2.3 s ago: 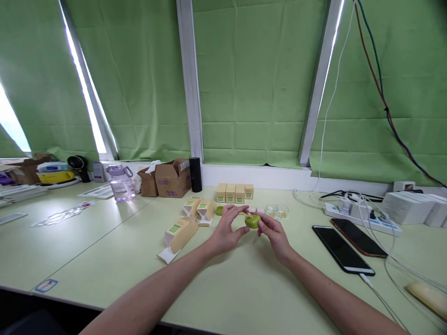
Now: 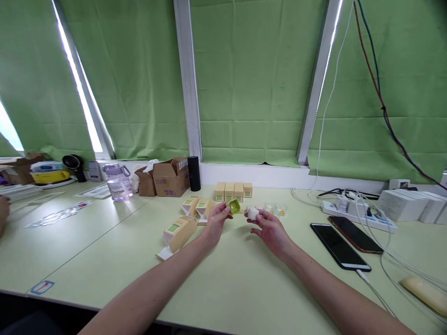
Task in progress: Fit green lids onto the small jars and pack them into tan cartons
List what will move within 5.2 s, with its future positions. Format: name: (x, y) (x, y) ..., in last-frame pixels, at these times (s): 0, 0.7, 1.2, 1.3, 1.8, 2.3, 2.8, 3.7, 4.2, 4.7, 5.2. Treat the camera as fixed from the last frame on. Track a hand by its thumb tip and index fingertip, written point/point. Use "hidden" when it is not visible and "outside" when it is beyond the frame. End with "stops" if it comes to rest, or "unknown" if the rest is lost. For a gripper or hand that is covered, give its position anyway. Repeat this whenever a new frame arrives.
green jar lid: (234, 207) (236, 209) (237, 210) (237, 211) (242, 215) (243, 217) (245, 217) (248, 215) (247, 213) (245, 218) (245, 218)
left hand: (233, 208)/(235, 207) (234, 209)/(237, 210) (235, 209)/(237, 213) (237, 209)/(238, 213) (243, 213)/(243, 211) (247, 216)/(244, 211) (250, 220)/(244, 217) (248, 224)/(250, 208) (247, 222)/(248, 203) (249, 219)/(252, 208) (250, 220)/(254, 212)
right hand: (256, 215)/(253, 212) (252, 222)/(254, 213) (254, 219)/(252, 213) (255, 217)/(253, 212) (251, 217)/(250, 214) (249, 218)/(249, 216) (251, 217)/(249, 212) (253, 216)/(254, 214) (251, 218)/(252, 220) (250, 227)/(245, 214) (251, 226)/(246, 215)

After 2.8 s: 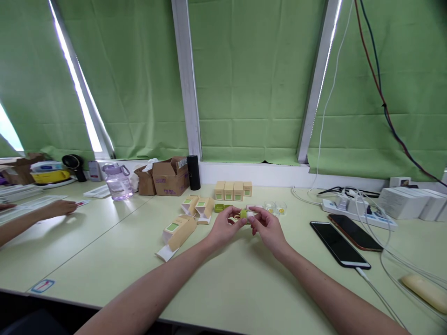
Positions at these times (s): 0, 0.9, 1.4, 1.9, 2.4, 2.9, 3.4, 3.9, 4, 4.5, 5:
left hand: (249, 218)/(243, 215) (246, 222)/(248, 206) (245, 220)/(246, 202) (248, 217)/(250, 206) (248, 219)/(252, 210) stops
right hand: (249, 215)/(247, 210) (251, 214)/(252, 212) (249, 216)/(251, 218) (248, 225)/(243, 213) (250, 224)/(244, 214) stops

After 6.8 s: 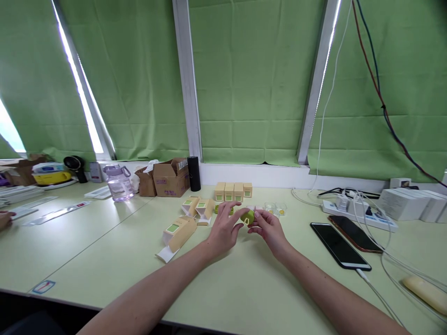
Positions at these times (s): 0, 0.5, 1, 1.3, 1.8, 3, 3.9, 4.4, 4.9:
green jar lid: (248, 217) (245, 217) (240, 210) (238, 209) (237, 207) (234, 205) (242, 211) (243, 213) (244, 215)
small white insert: hidden hidden hidden hidden hidden (231, 209) (244, 217) (245, 219) hidden
small clear jar with yellow label: (273, 218) (273, 218) (273, 218) (271, 218) (252, 230) (254, 218) (248, 221) stops
left hand: (239, 222)/(249, 211) (243, 222)/(245, 211) (239, 216)/(238, 205) (238, 214)/(236, 204) (238, 211)/(235, 204) (235, 205)/(236, 209) (242, 211)/(241, 214) (243, 213)/(242, 216) (246, 215)/(244, 216)
right hand: (255, 212)/(251, 214) (254, 212)/(250, 219) (276, 216)/(272, 209) (275, 223)/(271, 221) (257, 236)/(251, 218) (255, 222)/(254, 208) (251, 225)/(249, 212) stops

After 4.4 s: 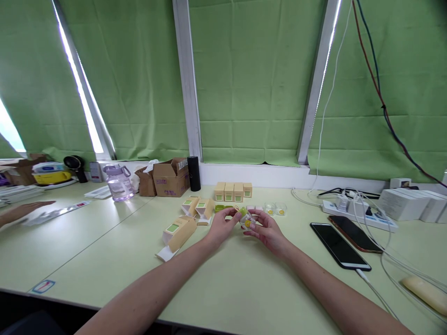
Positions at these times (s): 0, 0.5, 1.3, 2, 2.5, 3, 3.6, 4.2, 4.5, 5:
green jar lid: (243, 213) (244, 215) (245, 220) (246, 217) (247, 216) (249, 213) (252, 212) (249, 215) (246, 217) (242, 219)
left hand: (243, 212)/(242, 216) (245, 215)/(244, 216) (248, 219)/(245, 214) (246, 222)/(243, 211) (248, 223)/(245, 211) (247, 221)/(241, 205) (242, 218)/(242, 210) (246, 220)/(243, 206) (249, 226)/(244, 206) (243, 228)/(244, 212)
right hand: (250, 225)/(249, 212) (250, 226)/(249, 212) (245, 229)/(248, 213) (248, 223)/(252, 211) (248, 221)/(251, 213) (256, 215)/(254, 208) (261, 213)/(257, 206) (256, 218)/(261, 204) (250, 224)/(260, 204) (255, 224)/(259, 207)

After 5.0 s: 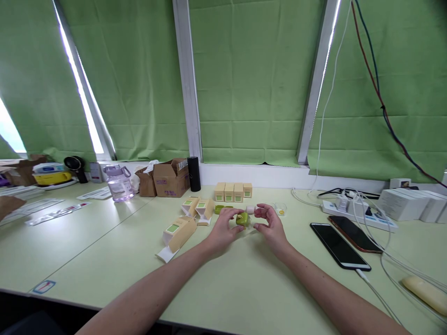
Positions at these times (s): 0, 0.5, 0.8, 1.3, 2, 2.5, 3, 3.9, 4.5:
small clear jar with yellow label: (243, 224) (243, 232) stops
tan carton with green label: (178, 234) (178, 234) (178, 234) (178, 234) (178, 234) (185, 234) (228, 195) (255, 205) (251, 216)
left hand: (243, 228)/(244, 212) (244, 232)/(245, 219) (244, 233)/(247, 221) (243, 232)/(244, 216) (200, 214)/(195, 206) (185, 233)/(184, 217) (226, 201)/(221, 199) (245, 214)/(248, 199) (239, 218)/(245, 206)
right hand: (255, 224)/(258, 207) (258, 224)/(257, 212) (258, 225)/(256, 213) (257, 226)/(255, 215) (255, 225)/(255, 217) (255, 224)/(255, 216) (255, 217)/(254, 211) (255, 211)/(252, 203) (256, 224)/(258, 202)

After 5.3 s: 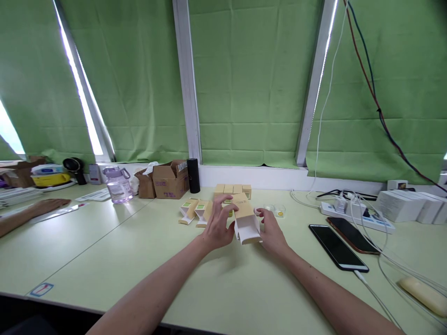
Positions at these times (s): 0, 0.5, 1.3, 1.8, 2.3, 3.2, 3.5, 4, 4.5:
tan carton with green label: (244, 217) (240, 202) (243, 214) (247, 213) (247, 215) (246, 215) (246, 215) (246, 215) (249, 213)
left hand: (235, 220)/(237, 211) (239, 211)/(232, 196) (239, 208)/(234, 202) (244, 220)/(241, 202) (244, 221)/(245, 207) (245, 219)/(243, 207) (246, 219)/(243, 208) (245, 220)/(244, 208) (246, 223)/(247, 202)
right hand: (256, 227)/(256, 211) (256, 221)/(257, 208) (253, 223)/(249, 211) (257, 219)/(254, 207) (256, 220)/(253, 207) (253, 221)/(252, 208) (253, 219)/(252, 208) (253, 218)/(252, 208) (255, 216)/(255, 206)

